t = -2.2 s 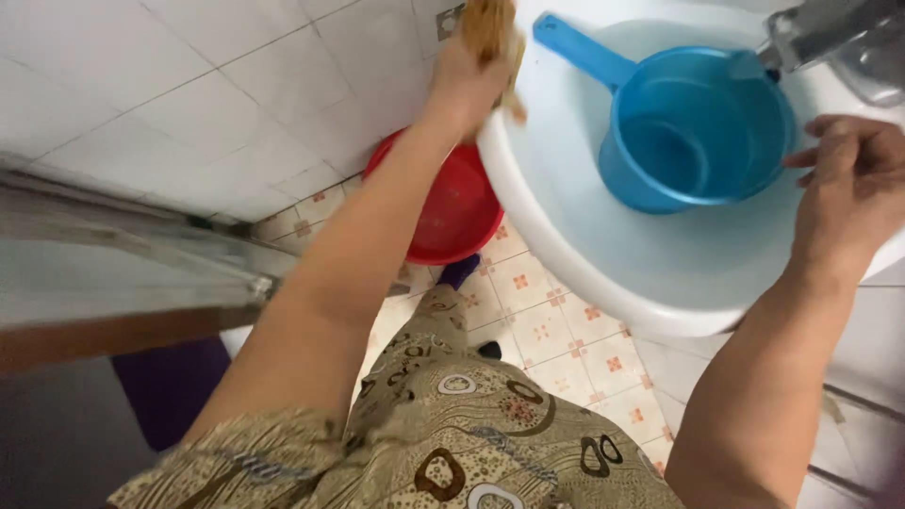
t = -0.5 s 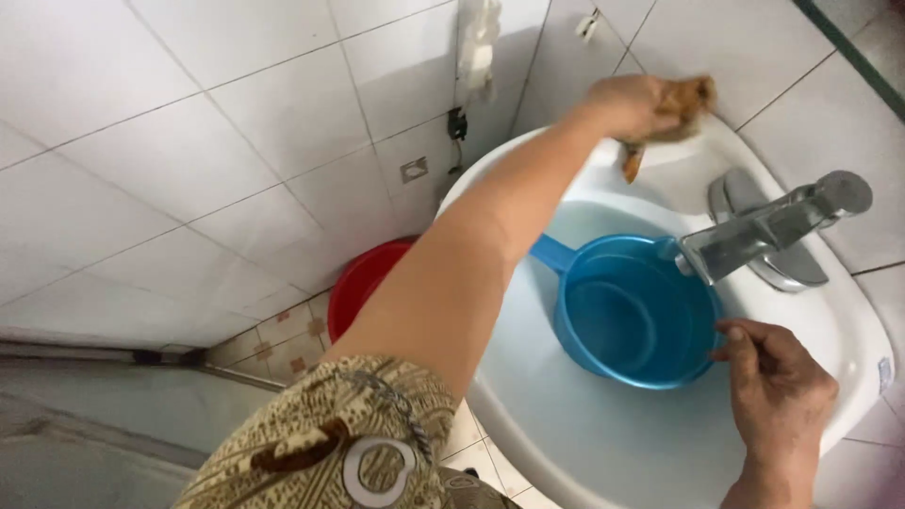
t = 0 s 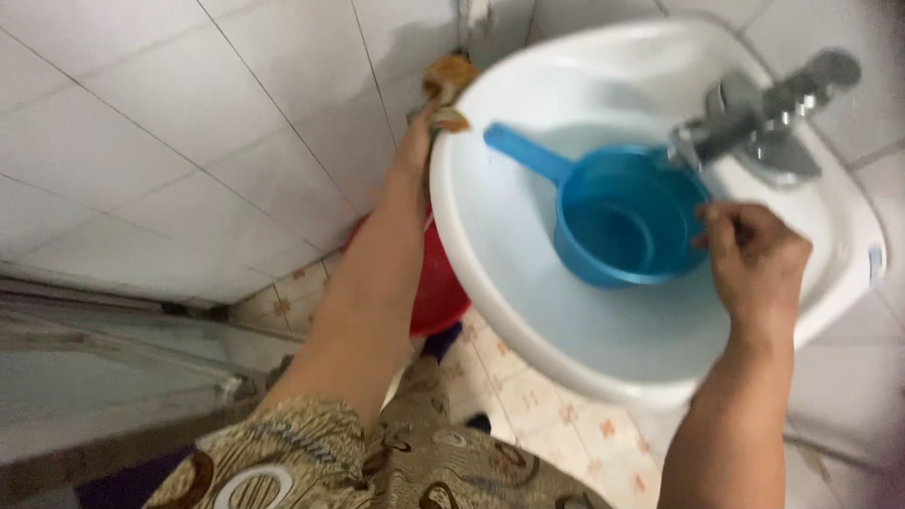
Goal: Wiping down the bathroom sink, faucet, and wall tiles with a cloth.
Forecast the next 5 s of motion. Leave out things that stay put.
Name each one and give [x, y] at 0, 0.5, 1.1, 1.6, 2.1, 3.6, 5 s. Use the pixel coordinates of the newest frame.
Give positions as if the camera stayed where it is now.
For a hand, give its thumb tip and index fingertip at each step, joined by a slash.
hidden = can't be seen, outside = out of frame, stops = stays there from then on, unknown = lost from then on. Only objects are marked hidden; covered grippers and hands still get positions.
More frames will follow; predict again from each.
orange-brown cleaning cloth: [447, 91] [466, 309] [466, 123] [526, 92] [627, 56] [685, 46] [702, 61]
left hand: [483, 109]/[500, 117] [484, 303]/[486, 264] [473, 152]/[457, 111] [543, 89]/[544, 47] [620, 73]/[634, 22] [682, 69]/[655, 40] [667, 86]/[669, 49]
right hand: [716, 207]/[712, 214] [723, 223]/[710, 227] [709, 235]/[703, 235] [707, 240]/[703, 235] [709, 248]/[705, 246] [743, 252]/[737, 248] [726, 279]/[799, 239]

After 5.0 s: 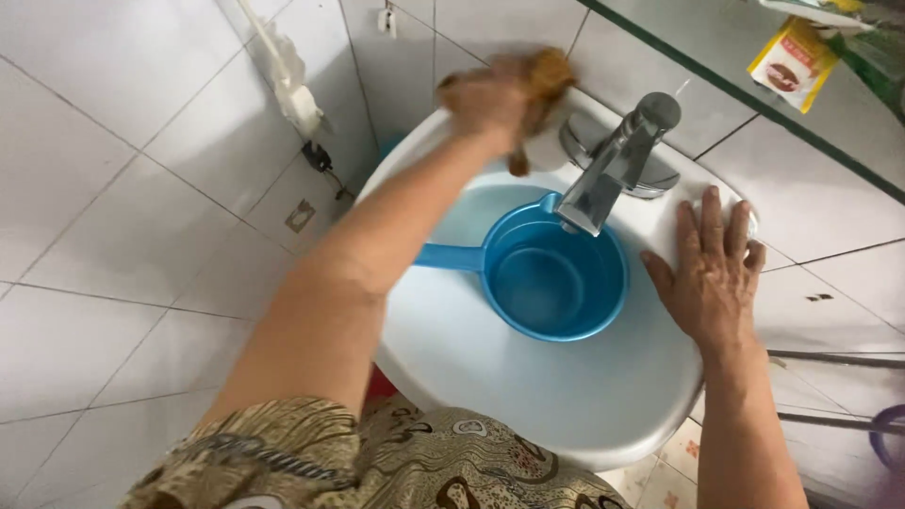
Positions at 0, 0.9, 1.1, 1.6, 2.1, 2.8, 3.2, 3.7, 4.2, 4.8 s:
orange-brown cleaning cloth: [540, 85] [478, 74] [456, 119] [440, 95] [505, 121] [537, 128] [540, 107] [583, 138] [580, 138] [589, 136]
left hand: [523, 115]/[510, 82] [487, 81]/[474, 85] [454, 121]/[443, 119] [437, 125]/[440, 117] [475, 153]/[497, 125] [520, 127]/[560, 111] [526, 120]/[542, 107] [566, 153]/[594, 139] [568, 147]/[593, 138] [578, 141]/[602, 136]
right hand: [641, 262]/[679, 210] [636, 268]/[664, 212] [640, 268]/[681, 207] [643, 271]/[677, 213] [634, 278]/[668, 216] [636, 278]/[674, 219] [637, 278]/[677, 225] [639, 283]/[679, 230] [639, 284]/[680, 234] [643, 285]/[686, 235]

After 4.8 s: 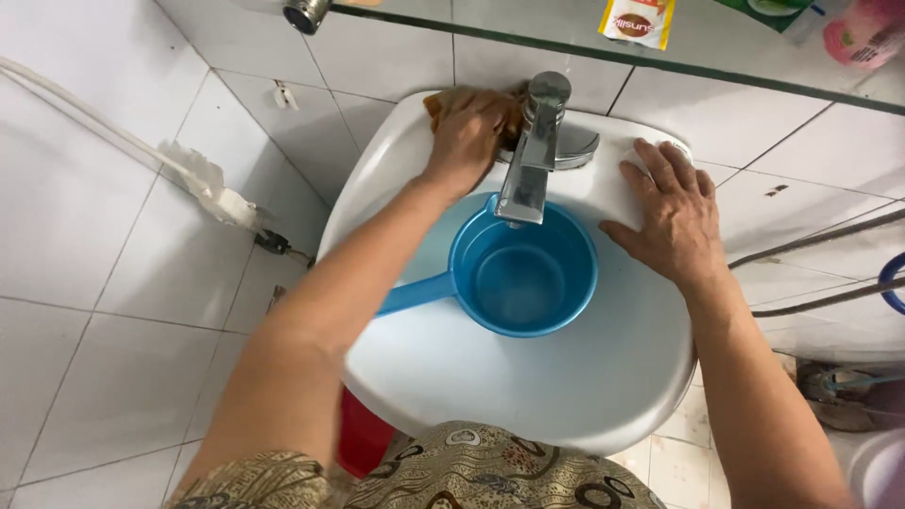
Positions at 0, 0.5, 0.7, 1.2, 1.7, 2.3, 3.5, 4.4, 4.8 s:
orange-brown cleaning cloth: [498, 116] [560, 84] [533, 92] [469, 174] [686, 193] [626, 148] [558, 139] [545, 164] [575, 153]
left hand: [490, 124]/[509, 111] [558, 91]/[568, 65] [533, 74]/[543, 54] [468, 148]/[470, 147] [678, 194]/[677, 176] [499, 119]/[507, 89] [474, 181]/[493, 123] [479, 185]/[495, 119] [503, 200]/[491, 122]
right hand: [607, 232]/[625, 171] [604, 230]/[623, 167] [610, 228]/[629, 167] [617, 226]/[638, 173] [672, 231]/[657, 203] [643, 170]/[645, 140] [571, 159]/[581, 137] [529, 205]/[540, 188] [555, 189]/[581, 182]

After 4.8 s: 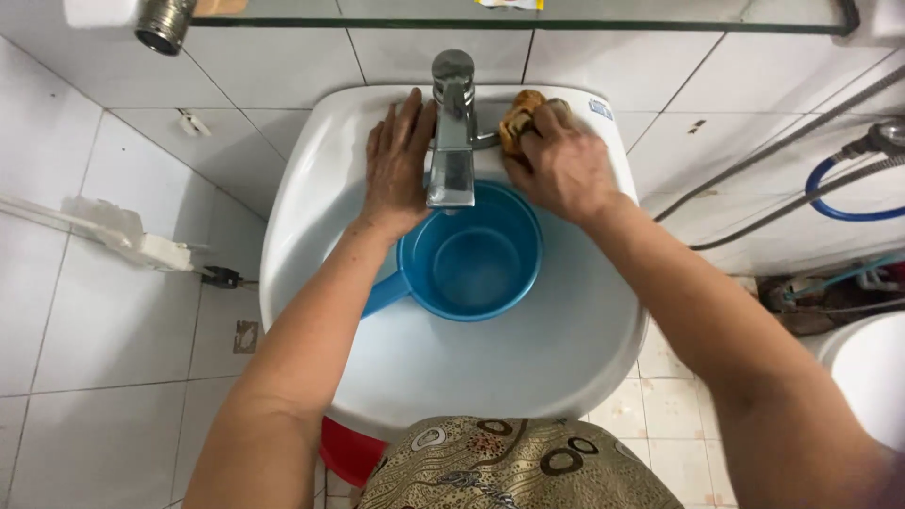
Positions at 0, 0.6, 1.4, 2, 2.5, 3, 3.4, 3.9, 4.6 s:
orange-brown cleaning cloth: [526, 122] [576, 157] [517, 97] [533, 73] [543, 113] [498, 86] [575, 167] [571, 217] [615, 383]
left hand: [462, 184]/[431, 105] [452, 178]/[439, 101] [444, 175]/[425, 100] [434, 168]/[422, 92] [438, 171]/[435, 101] [432, 173]/[432, 104] [436, 173]/[430, 104] [431, 176]/[427, 106] [653, 367]/[631, 314]
right hand: [512, 163]/[537, 151] [572, 173]/[581, 158] [537, 108]/[538, 84] [546, 52]/[547, 33] [544, 111]/[541, 89] [493, 104]/[477, 82] [578, 194]/[590, 172] [586, 242]/[587, 213] [606, 386]/[612, 358]

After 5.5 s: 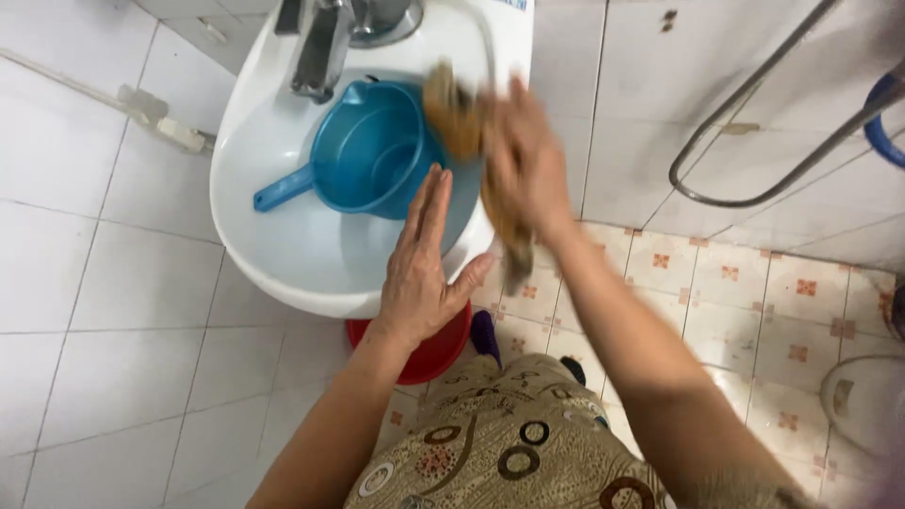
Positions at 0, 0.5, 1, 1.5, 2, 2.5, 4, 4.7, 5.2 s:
orange-brown cleaning cloth: [470, 141] [489, 162] [578, 228] [515, 135] [515, 100] [541, 125] [542, 36] [533, 82] [524, 191]
left hand: [494, 258]/[443, 177] [487, 219]/[443, 150] [533, 232]/[522, 210] [483, 225]/[472, 197] [481, 226]/[465, 200] [481, 229]/[466, 202] [490, 246]/[479, 207] [483, 240]/[467, 202] [486, 239]/[469, 193]
right hand: [490, 133]/[481, 107] [495, 190]/[507, 143] [597, 246]/[593, 178] [498, 142]/[516, 108] [503, 102]/[525, 74] [505, 110]/[518, 55] [537, 50]/[536, 33] [515, 90]/[491, 87] [533, 160]/[514, 148]

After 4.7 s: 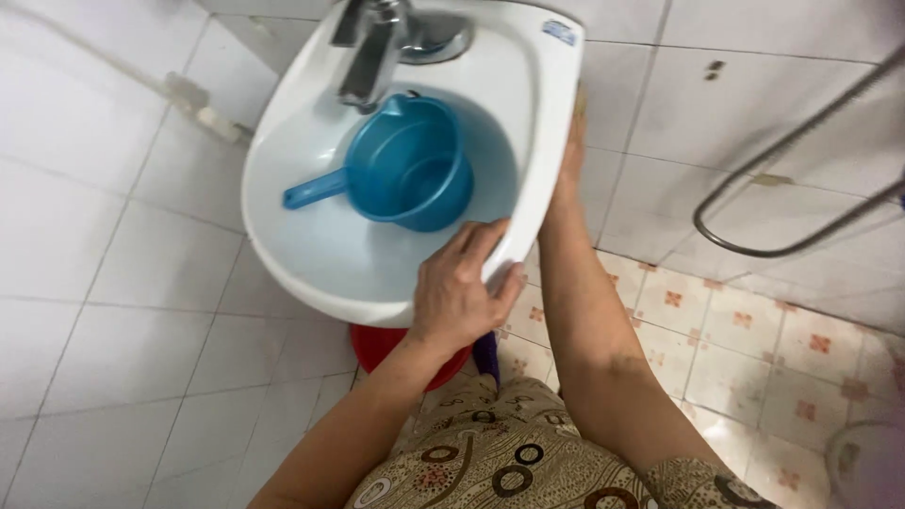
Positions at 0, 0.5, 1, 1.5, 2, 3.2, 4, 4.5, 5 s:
orange-brown cleaning cloth: [578, 113] [558, 218] [544, 243] [531, 267] [560, 218] [484, 257] [271, 267] [276, 228] [271, 196]
left hand: [516, 262]/[504, 223] [519, 261]/[507, 215] [522, 263]/[516, 213] [528, 266]/[526, 237] [525, 253]/[521, 217] [460, 326]/[426, 287] [284, 264]/[275, 256] [282, 228]/[278, 229] [269, 209]/[286, 195]
right hand: [560, 120]/[535, 114] [572, 189]/[553, 175] [537, 160]/[527, 152] [538, 251]/[518, 235] [546, 213]/[544, 184] [462, 278]/[461, 247] [463, 194]/[479, 202] [467, 186]/[483, 198] [464, 176]/[473, 190]

